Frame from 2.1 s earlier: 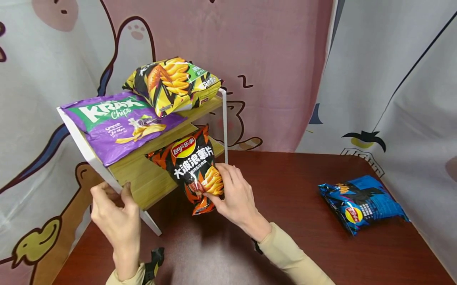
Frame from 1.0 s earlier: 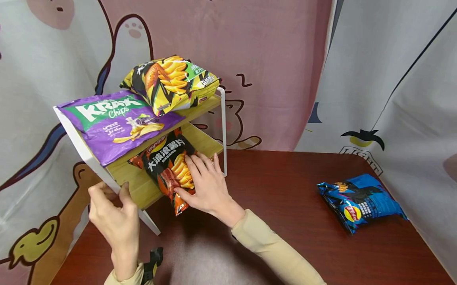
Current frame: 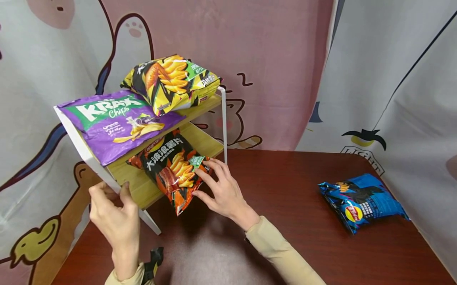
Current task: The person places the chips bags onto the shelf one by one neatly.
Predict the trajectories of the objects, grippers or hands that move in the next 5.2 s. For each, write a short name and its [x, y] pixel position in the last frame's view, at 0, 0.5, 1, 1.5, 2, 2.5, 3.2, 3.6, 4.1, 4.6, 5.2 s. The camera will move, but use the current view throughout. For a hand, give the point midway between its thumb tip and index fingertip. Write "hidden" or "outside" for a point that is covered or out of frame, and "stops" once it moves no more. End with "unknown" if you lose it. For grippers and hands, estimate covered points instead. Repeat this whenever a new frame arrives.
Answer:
black and orange chips bag: [169, 168] [158, 170] [150, 172] [143, 173] stops
right hand: [197, 182] [185, 185] [176, 184] [166, 184] [164, 182] [171, 188] [230, 182] [280, 179] [337, 191] [344, 197] [344, 194]

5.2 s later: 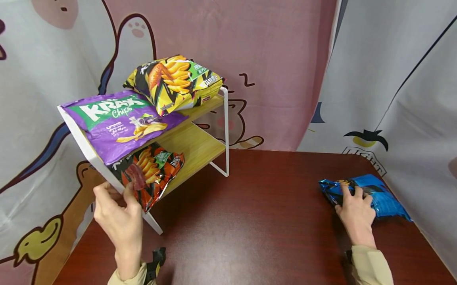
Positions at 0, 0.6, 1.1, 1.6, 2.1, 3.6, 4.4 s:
blue chips bag: [364, 199] [356, 193] [339, 183] [317, 180] [301, 175] [293, 184] [292, 178]
right hand: [346, 194] [348, 190] [339, 188] [322, 187] [314, 186] [333, 188] [295, 184]

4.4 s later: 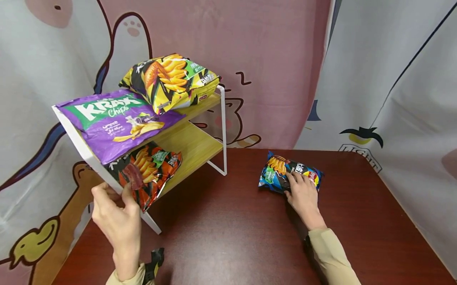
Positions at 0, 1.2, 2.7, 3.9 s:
blue chips bag: [289, 176] [279, 178] [269, 180] [220, 171]
right hand: [292, 182] [271, 184] [277, 190] [250, 177]

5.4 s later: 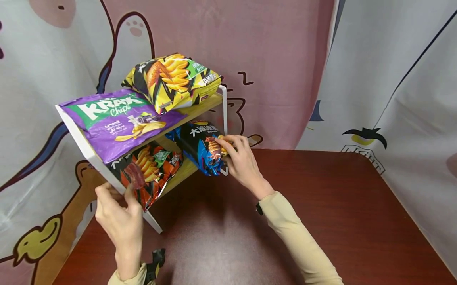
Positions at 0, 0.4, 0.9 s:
blue chips bag: [201, 146] [200, 146] [192, 140]
right hand: [225, 147] [228, 147] [218, 138]

